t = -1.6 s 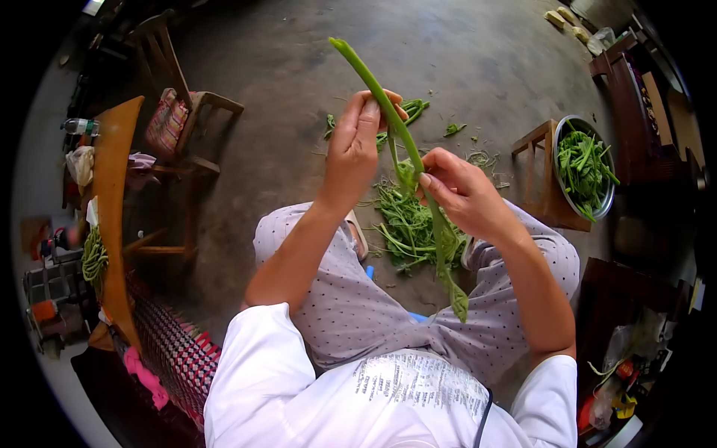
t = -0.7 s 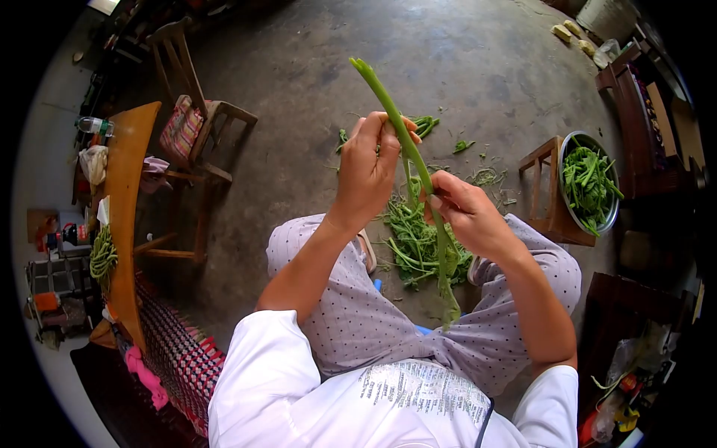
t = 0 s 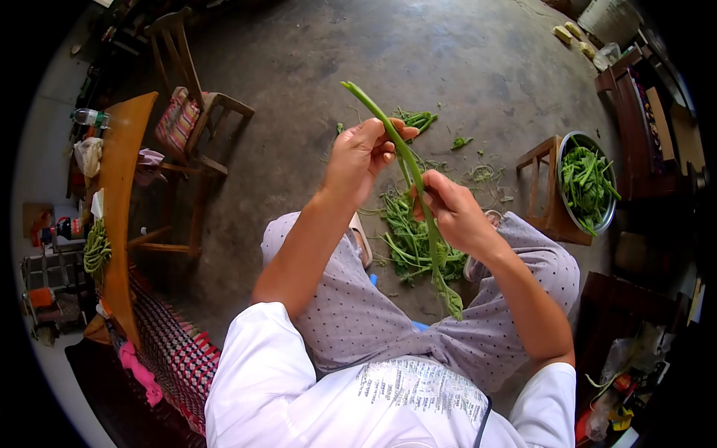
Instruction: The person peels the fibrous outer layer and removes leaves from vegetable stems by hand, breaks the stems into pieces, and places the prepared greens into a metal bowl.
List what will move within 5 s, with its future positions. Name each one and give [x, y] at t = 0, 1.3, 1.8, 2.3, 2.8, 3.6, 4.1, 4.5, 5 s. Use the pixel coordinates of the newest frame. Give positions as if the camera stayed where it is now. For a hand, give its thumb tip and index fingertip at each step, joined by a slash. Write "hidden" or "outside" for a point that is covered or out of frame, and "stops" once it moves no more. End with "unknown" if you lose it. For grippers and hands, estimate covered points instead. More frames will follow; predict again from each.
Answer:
long green vegetable stem with leaves: [411, 166] [421, 167] [413, 166] [404, 167] [397, 167] [452, 159] [426, 146] [430, 147] [434, 145]
left hand: [381, 118]/[400, 121] [387, 130]/[389, 115] [393, 128]/[408, 121] [394, 129]/[407, 128] [393, 124]/[406, 127] [449, 180]/[444, 173] [425, 153]/[440, 153] [430, 164]/[442, 157] [437, 170]/[447, 158]
right hand: [425, 196]/[420, 194] [441, 179]/[428, 199] [433, 188]/[422, 211] [424, 193]/[411, 217] [411, 193]/[397, 216] [463, 146]/[445, 137] [447, 171]/[444, 165] [446, 175]/[444, 171] [441, 178]/[445, 174]

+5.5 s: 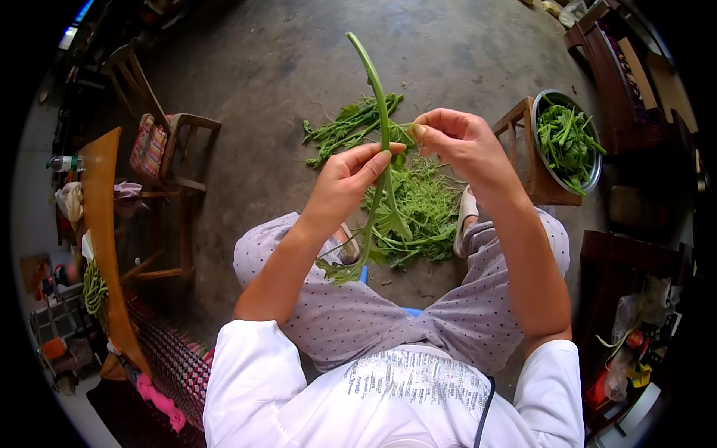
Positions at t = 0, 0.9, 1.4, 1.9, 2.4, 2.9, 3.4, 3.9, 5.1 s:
long green vegetable stem with leaves: [385, 143] [399, 170] [387, 153] [388, 156] [387, 155] [391, 162] [391, 164] [382, 154] [386, 158]
thin pale green peel fibers: [412, 132] [476, 94] hidden hidden hidden [413, 142] [454, 115] hidden [399, 184]
left hand: [385, 154]/[396, 146] [388, 203]/[409, 185] [386, 190]/[387, 144] [390, 194]/[385, 142] [388, 192]/[388, 144] [394, 199]/[395, 151] [392, 203]/[398, 153] [390, 193]/[386, 143] [382, 201]/[392, 155]
right hand: [416, 132]/[413, 135] [542, 105]/[522, 83] [400, 179]/[400, 168] [399, 183]/[395, 173] [399, 182]/[398, 175] [425, 145]/[417, 141] [465, 125]/[461, 119] [400, 181]/[397, 167] [398, 185]/[398, 184]

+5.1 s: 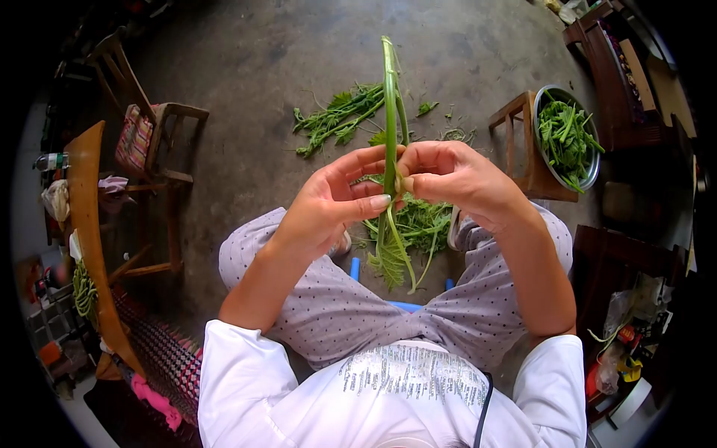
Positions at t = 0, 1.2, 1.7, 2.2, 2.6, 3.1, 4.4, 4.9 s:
long green vegetable stem with leaves: [391, 155] [381, 138] [349, 150] [351, 142] [349, 141] [352, 140] [364, 135] [382, 144]
thin pale green peel fibers: [404, 183] [569, 73] hidden hidden hidden hidden [419, 108] [461, 82]
left hand: [386, 202]/[395, 150] [348, 212]/[354, 186] [357, 184]/[356, 132] [363, 180]/[354, 127] [361, 175]/[351, 124] [364, 175]/[354, 123] [338, 157]/[362, 160] [348, 169]/[365, 168]
right hand: [404, 185]/[403, 183] [634, 94]/[631, 84] [386, 175]/[384, 163] [367, 172]/[365, 161] [371, 169]/[367, 160] [369, 171]/[369, 163] [436, 102]/[418, 116] [480, 81]/[468, 85]

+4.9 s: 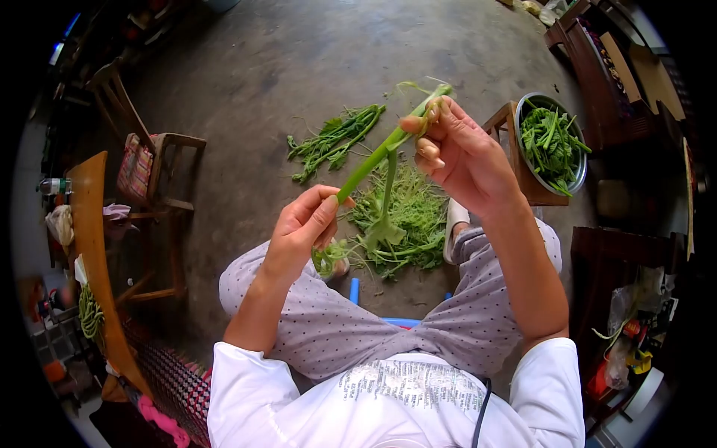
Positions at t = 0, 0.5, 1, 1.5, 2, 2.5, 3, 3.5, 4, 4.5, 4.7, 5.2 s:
long green vegetable stem with leaves: [361, 174] [359, 170] [366, 164] [359, 180] [355, 182] [355, 183] [359, 181] [338, 177] [337, 186] [341, 203] [341, 196] [348, 188]
thin pale green peel fibers: [426, 110] [542, 85] [416, 141] [384, 169] [379, 171] [376, 173] [383, 172] [432, 118] [447, 143] [467, 96] [401, 158] [364, 177]
left hand: [331, 199]/[347, 196] [313, 204]/[329, 203] [319, 207]/[335, 201] [356, 200]/[358, 195] [356, 197]/[349, 199] [357, 199]/[349, 198] [353, 194]/[356, 195] [325, 187]/[337, 186] [322, 196]/[336, 199] [325, 212]/[341, 218] [327, 203]/[347, 206] [336, 194]/[357, 197]
right hand: [444, 107]/[432, 112] [594, 89]/[589, 89] [421, 145]/[405, 147] [375, 177]/[369, 179] [370, 183]/[367, 181] [369, 185]/[368, 184] [378, 182]/[376, 178] [458, 109]/[443, 110] [435, 112]/[423, 94] [518, 84]/[497, 70] [406, 157]/[394, 156] [366, 180]/[359, 187]

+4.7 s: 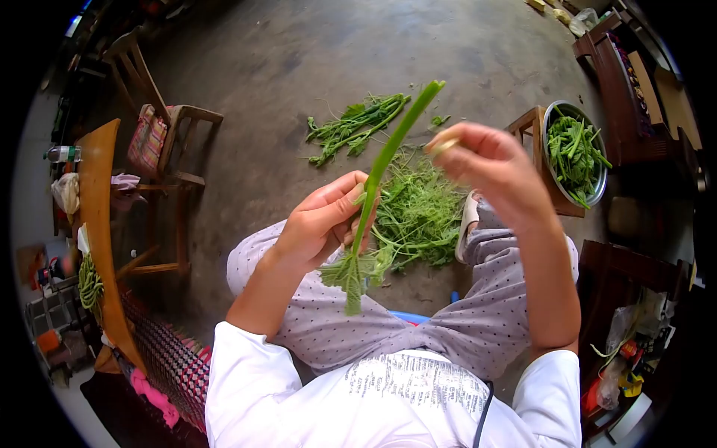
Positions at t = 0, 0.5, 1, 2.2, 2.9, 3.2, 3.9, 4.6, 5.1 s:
long green vegetable stem with leaves: [373, 181] [381, 174] [380, 172] [395, 176] [371, 172] [387, 183] [391, 175] [392, 177] [395, 183]
thin pale green peel fibers: [441, 148] [401, 164] [404, 161] hidden [416, 164] [458, 124] [439, 176] [451, 156] [496, 126]
left hand: [358, 187]/[378, 193] [368, 179]/[390, 185] [368, 179]/[389, 187] [384, 178]/[394, 179] [371, 172]/[373, 172] [378, 181]/[392, 190] [387, 176]/[394, 176] [388, 181]/[392, 183] [383, 182]/[402, 190]
right hand: [448, 147]/[434, 146] [403, 167]/[393, 174] [401, 165]/[393, 165] [404, 180]/[407, 172] [408, 176]/[408, 178] [483, 112]/[465, 107] [414, 173]/[412, 161] [425, 151]/[425, 149] [534, 92]/[499, 102]

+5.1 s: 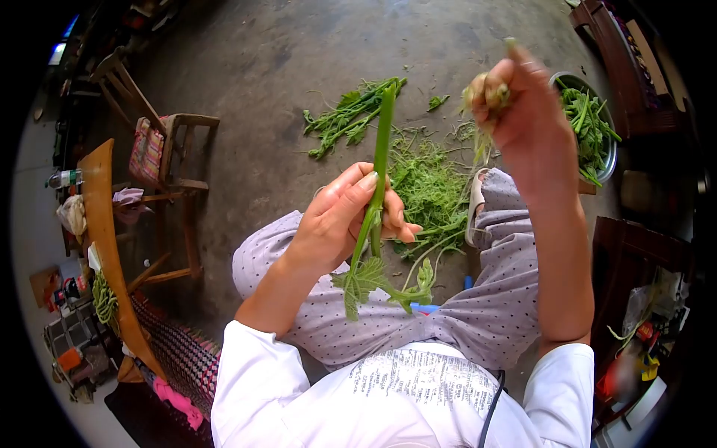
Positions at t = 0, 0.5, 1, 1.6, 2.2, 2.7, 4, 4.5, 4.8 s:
long green vegetable stem with leaves: [379, 177] [360, 173] [365, 171] [367, 157] [361, 168] [326, 156] [318, 169] [355, 180] [359, 182]
thin pale green peel fibers: [484, 103] [426, 170] [414, 170] [404, 170] [402, 162] [432, 169] [436, 162] [409, 179] [405, 182]
left hand: [365, 177]/[388, 183] [348, 157]/[372, 146] [355, 153]/[378, 146] [371, 163]/[373, 155] [351, 156]/[361, 155] [293, 143]/[306, 136] [291, 158]/[306, 144] [343, 176]/[357, 163] [350, 176]/[361, 165]
right hand: [525, 60]/[486, 75] [389, 176]/[386, 169] [381, 176]/[381, 174] [381, 173]/[390, 164] [378, 170]/[381, 169] [436, 158]/[436, 162] [409, 177]/[402, 163] [376, 183]/[376, 172] [376, 186]/[377, 176]

